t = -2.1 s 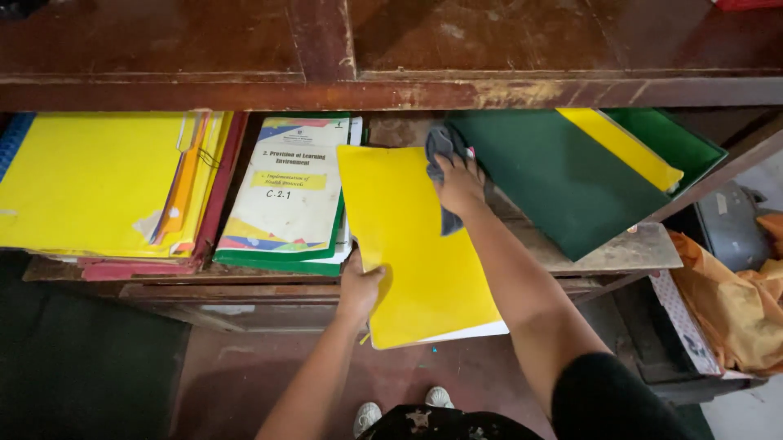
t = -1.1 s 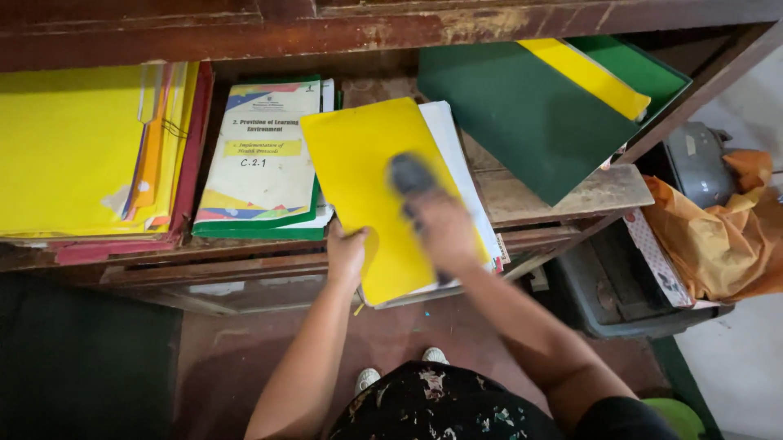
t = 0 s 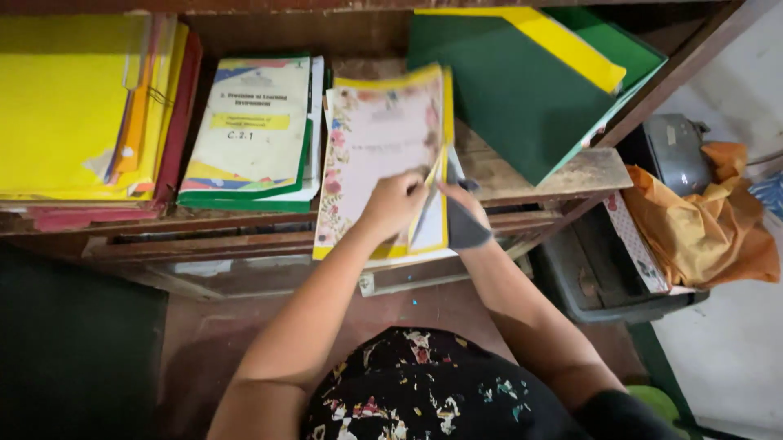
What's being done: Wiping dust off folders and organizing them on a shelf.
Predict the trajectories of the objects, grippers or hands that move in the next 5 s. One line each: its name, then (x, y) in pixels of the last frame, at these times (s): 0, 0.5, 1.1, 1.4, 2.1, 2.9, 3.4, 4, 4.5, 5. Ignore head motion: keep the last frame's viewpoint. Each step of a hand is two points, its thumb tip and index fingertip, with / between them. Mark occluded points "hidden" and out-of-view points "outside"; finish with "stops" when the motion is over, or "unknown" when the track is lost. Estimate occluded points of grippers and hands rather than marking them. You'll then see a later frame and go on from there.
gray cleaning cloth: (462, 222) (531, 160) (484, 161) (491, 160) (448, 186) (433, 174) (337, 149) (254, 143) (280, 163) (428, 162)
yellow folder with floral cover: (385, 165) (398, 179) (390, 174) (400, 171) (398, 181) (371, 162) (285, 145) (244, 117) (255, 124) (251, 130)
white folder: (426, 168) (426, 168) (426, 168) (426, 168) (426, 168) (426, 168) (426, 168) (426, 168) (426, 168) (397, 173)
left hand: (428, 188)/(428, 186) (304, 172)/(315, 168) (334, 179)/(338, 173) (416, 202)/(418, 199) (347, 185)/(340, 176) (322, 186)/(311, 164) (224, 168)/(229, 144) (245, 159)/(231, 135) (243, 152)/(236, 134) (357, 206)/(345, 188)
right hand: (433, 177)/(423, 180) (510, 180)/(541, 147) (468, 177)/(490, 142) (497, 163)/(509, 139) (431, 196)/(444, 180) (432, 194)/(449, 170) (336, 173)/(349, 147) (253, 195)/(248, 151) (292, 185)/(279, 154) (414, 188)/(425, 161)

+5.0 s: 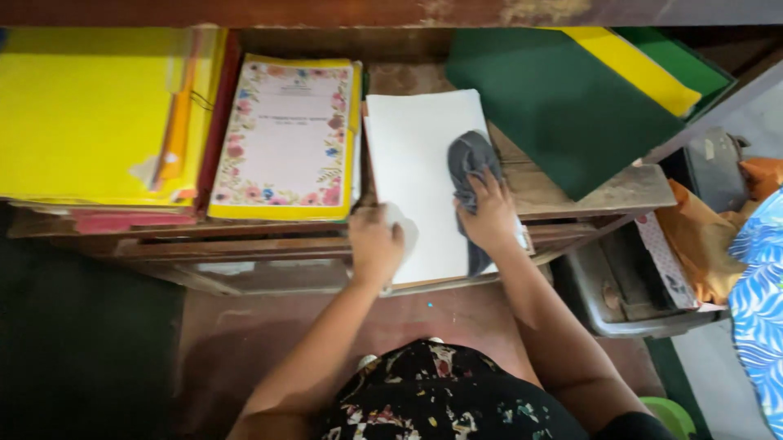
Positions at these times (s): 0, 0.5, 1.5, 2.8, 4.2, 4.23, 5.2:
gray cleaning cloth: (472, 177) (462, 173) (401, 133) (512, 203) (504, 182) (497, 184) (453, 196)
white folder: (434, 186) (434, 185) (438, 190) (426, 185) (413, 189) (412, 189) (436, 179)
left hand: (399, 225)/(386, 206) (407, 227)/(389, 194) (407, 230)/(378, 193) (388, 225)/(374, 183) (337, 207)/(344, 191) (330, 210)/(337, 194) (397, 211)/(400, 206)
right hand: (457, 205)/(470, 177) (451, 213)/(461, 179) (409, 168)/(402, 145) (508, 241)/(517, 211) (493, 208)/(507, 183) (486, 210)/(499, 185) (454, 247)/(449, 211)

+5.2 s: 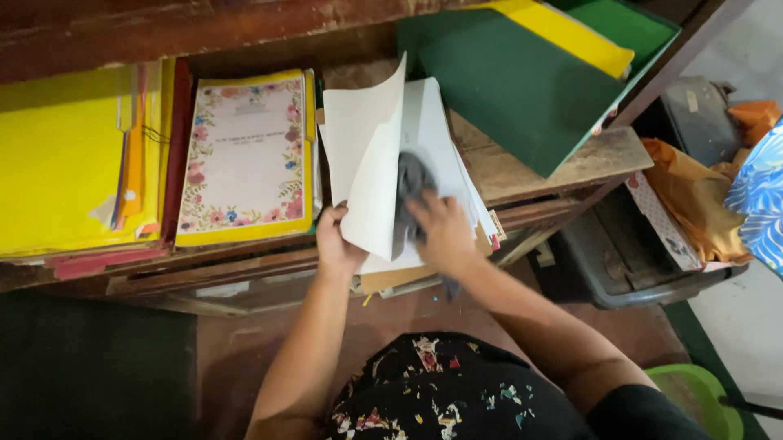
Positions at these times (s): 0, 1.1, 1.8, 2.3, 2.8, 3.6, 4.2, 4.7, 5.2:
gray cleaning cloth: (412, 189) (425, 98) (429, 166) (436, 156) (430, 180) (485, 173) (433, 165) (462, 152) (465, 176)
white folder: (394, 175) (386, 143) (390, 159) (386, 162) (389, 159) (393, 168) (394, 167) (396, 142) (354, 173)
left hand: (349, 211)/(352, 206) (347, 195)/(345, 195) (347, 205)/(348, 204) (346, 208)/(346, 208) (348, 208)/(349, 203) (377, 202)/(380, 187) (364, 202)/(343, 182) (382, 190)/(365, 168) (327, 201)/(312, 178)
right hand: (420, 239)/(409, 205) (420, 125)/(424, 101) (430, 221)/(428, 180) (430, 199)/(435, 161) (435, 224)/(429, 189) (486, 196)/(486, 167) (438, 201)/(456, 161) (445, 184)/(472, 149) (441, 186)/(436, 168)

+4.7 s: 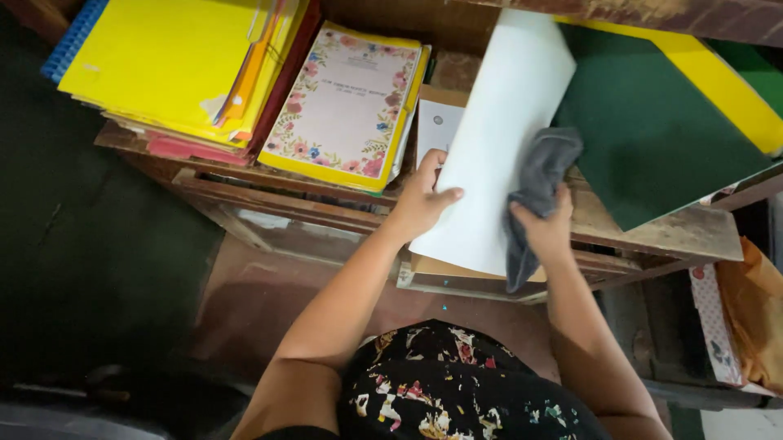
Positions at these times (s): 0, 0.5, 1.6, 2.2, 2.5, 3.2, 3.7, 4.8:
gray cleaning cloth: (541, 183) (540, 208) (439, 132) (370, 116) (369, 110) (550, 216) (570, 199) (513, 91)
white folder: (495, 153) (446, 168) (358, 118) (342, 105) (346, 104) (350, 114) stops
brown folder with white title page: (438, 159) (438, 159) (438, 159) (438, 159) (438, 159) (479, 190) (490, 196) (485, 187)
left hand: (466, 193)/(456, 166) (411, 184)/(403, 157) (314, 127)/(304, 108) (323, 136)/(319, 114) (329, 138)/(319, 112) (438, 217)/(421, 194) (440, 213)/(423, 180) (433, 202)/(418, 171)
right hand: (512, 207)/(550, 185) (514, 209)/(513, 190) (417, 150)/(436, 124) (361, 155)/(383, 114) (366, 156)/(380, 117) (545, 223)/(561, 201) (561, 225)/(581, 193) (511, 125)/(515, 108)

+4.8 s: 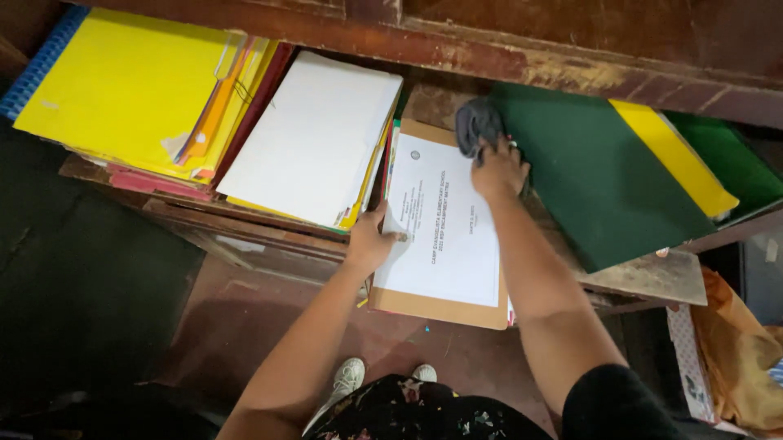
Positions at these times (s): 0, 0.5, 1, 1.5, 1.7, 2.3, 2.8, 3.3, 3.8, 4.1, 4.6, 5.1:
gray cleaning cloth: (478, 127) (465, 200) (432, 248) (422, 257) (508, 238) (553, 332) (647, 239) (406, 234) (430, 195) (447, 171) (403, 160) (401, 188)
brown folder with white title page: (443, 224) (443, 224) (441, 227) (440, 223) (442, 222) (475, 230) (534, 228) (448, 231) (456, 222) stops
left hand: (399, 234)/(385, 202) (398, 238)/(383, 208) (398, 247)/(387, 210) (387, 243)/(383, 216) (407, 257)/(388, 225) (414, 251)/(403, 222) (473, 273)/(470, 232) (399, 227)/(416, 232) (424, 253)/(421, 244) (420, 250)/(414, 236) stops
right hand: (476, 160)/(481, 143) (467, 236)/(471, 221) (447, 288)/(440, 259) (440, 310)/(431, 273) (500, 279)/(512, 249) (555, 280)/(559, 257) (583, 234)/(608, 225) (399, 274)/(416, 239) (418, 229)/(435, 206) (447, 203)/(457, 187) (415, 187)/(418, 170) (415, 218)/(422, 199)

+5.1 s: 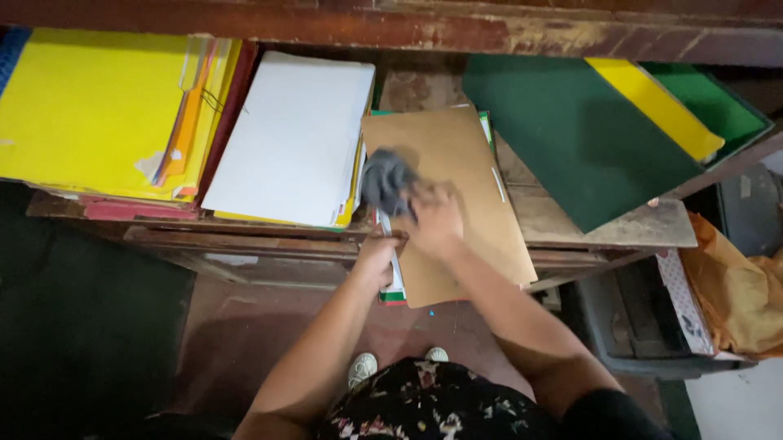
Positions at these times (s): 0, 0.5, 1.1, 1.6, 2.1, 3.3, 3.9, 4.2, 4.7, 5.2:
gray cleaning cloth: (388, 183) (435, 208) (559, 218) (583, 260) (505, 251) (484, 298) (443, 276) (429, 254) (386, 192) (370, 162)
brown folder with white title page: (447, 204) (443, 211) (483, 204) (443, 242) (447, 236) (412, 217) (402, 187) (364, 177) (306, 148) (306, 139)
left hand: (412, 239)/(404, 225) (415, 245)/(406, 228) (492, 252)/(510, 225) (417, 280)/(401, 237) (415, 278)/(397, 233) (332, 226)/(368, 194) (319, 204)/(335, 167) (295, 207)/(302, 172) (242, 180)/(243, 151) (247, 171)/(252, 150)
right hand: (406, 213)/(411, 192) (448, 248)/(448, 228) (501, 231)/(496, 210) (589, 249)/(596, 235) (483, 265)/(526, 235) (482, 282)/(489, 261) (441, 265)/(439, 245) (410, 247)/(431, 218) (370, 186)/(384, 155) (360, 172)/(381, 145)

